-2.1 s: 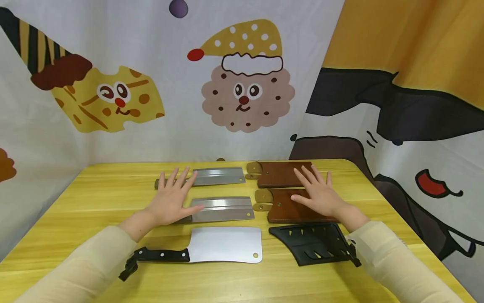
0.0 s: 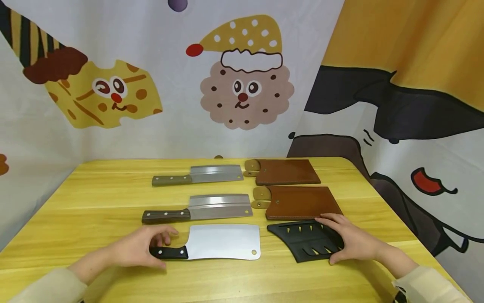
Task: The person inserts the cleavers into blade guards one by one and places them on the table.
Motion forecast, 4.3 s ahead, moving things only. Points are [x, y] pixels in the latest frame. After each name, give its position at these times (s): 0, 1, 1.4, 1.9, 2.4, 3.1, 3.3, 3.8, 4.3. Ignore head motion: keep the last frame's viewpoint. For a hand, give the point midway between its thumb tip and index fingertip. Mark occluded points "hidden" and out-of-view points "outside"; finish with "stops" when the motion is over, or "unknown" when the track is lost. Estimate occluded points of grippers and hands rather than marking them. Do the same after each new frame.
black-handled cleaver: [199, 244] [198, 241] [197, 237] [199, 236] [202, 224] [205, 213] stops
black plastic blade guard: [312, 240] [315, 242] [316, 240] [318, 242] [309, 219] [303, 209] stops
left hand: [173, 252] [169, 256] [169, 251] [169, 250] [173, 239] [178, 227] stops
right hand: [322, 241] [329, 243] [330, 244] [330, 245] [321, 222] [316, 213] stops

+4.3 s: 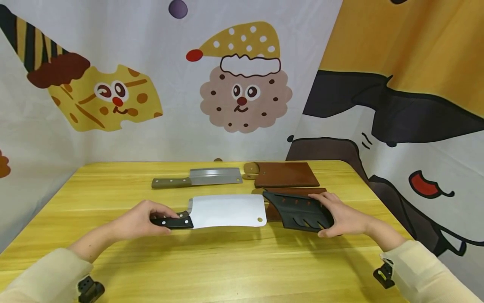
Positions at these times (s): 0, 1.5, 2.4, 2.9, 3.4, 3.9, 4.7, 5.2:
black-handled cleaver: [203, 214] [209, 213] [221, 213] [233, 217] [239, 224] [238, 235] [236, 245] [236, 247]
black plastic blade guard: [302, 212] [299, 213] [291, 214] [279, 217] [266, 220] [265, 231] [264, 241] [269, 241]
left hand: [176, 228] [181, 228] [195, 228] [207, 231] [215, 235] [216, 243] [214, 256] [207, 231]
right hand: [315, 215] [311, 216] [303, 216] [292, 219] [280, 221] [277, 231] [274, 244] [283, 217]

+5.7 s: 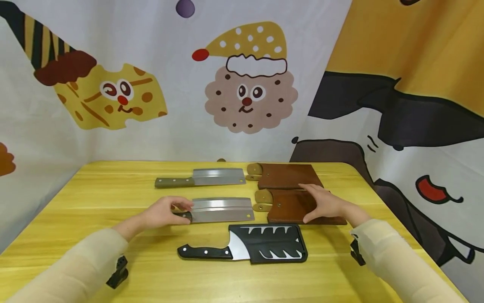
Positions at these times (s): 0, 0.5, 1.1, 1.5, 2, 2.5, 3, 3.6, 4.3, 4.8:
cleaver with dark wooden handle: [204, 211] [204, 211] [203, 211] [204, 209] [201, 207] [204, 205] [209, 205] [217, 205] [229, 208] [231, 208]
brown leather blade sheath: [299, 206] [299, 206] [299, 208] [299, 208] [300, 209] [298, 209] [295, 209] [288, 207] [279, 208] [271, 208]
left hand: [193, 214] [181, 216] [178, 221] [178, 220] [173, 217] [176, 215] [180, 215] [190, 214] [202, 217] [209, 216]
right hand: [302, 203] [308, 206] [308, 208] [309, 212] [310, 212] [307, 213] [304, 213] [296, 210] [287, 209] [279, 209]

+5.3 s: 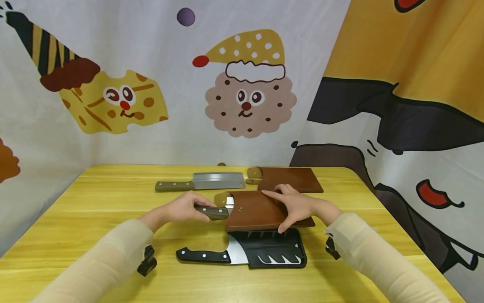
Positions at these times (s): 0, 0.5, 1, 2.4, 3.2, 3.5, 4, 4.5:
cleaver with dark wooden handle: [228, 208] [223, 211] [222, 214] stops
left hand: [214, 217] [221, 215] [221, 217] [200, 189] [181, 184] [180, 186] [179, 189] [175, 186]
right hand: [271, 211] [265, 212] [264, 215] [279, 177] [289, 180] [290, 182] [293, 185] [293, 183]

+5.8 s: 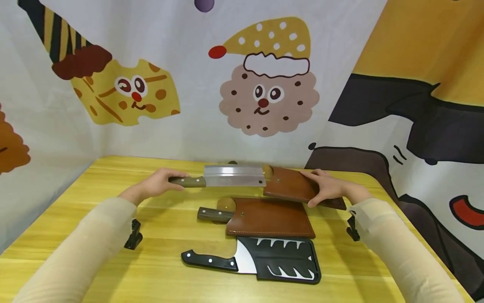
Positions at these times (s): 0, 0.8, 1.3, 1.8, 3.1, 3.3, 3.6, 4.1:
cleaver with light wooden handle: [214, 177] [211, 177] [219, 179] [227, 181] [237, 181] [237, 181] [236, 182] [229, 184]
brown leather blade sheath: [299, 187] [296, 188] [290, 187] [282, 186] [271, 187] [271, 187] [270, 189] [265, 187]
left hand: [188, 183] [184, 182] [192, 185] [200, 185] [218, 186] [219, 186] [220, 187] [227, 186]
right hand: [307, 188] [304, 189] [298, 187] [289, 187] [278, 187] [277, 188] [277, 189] [271, 187]

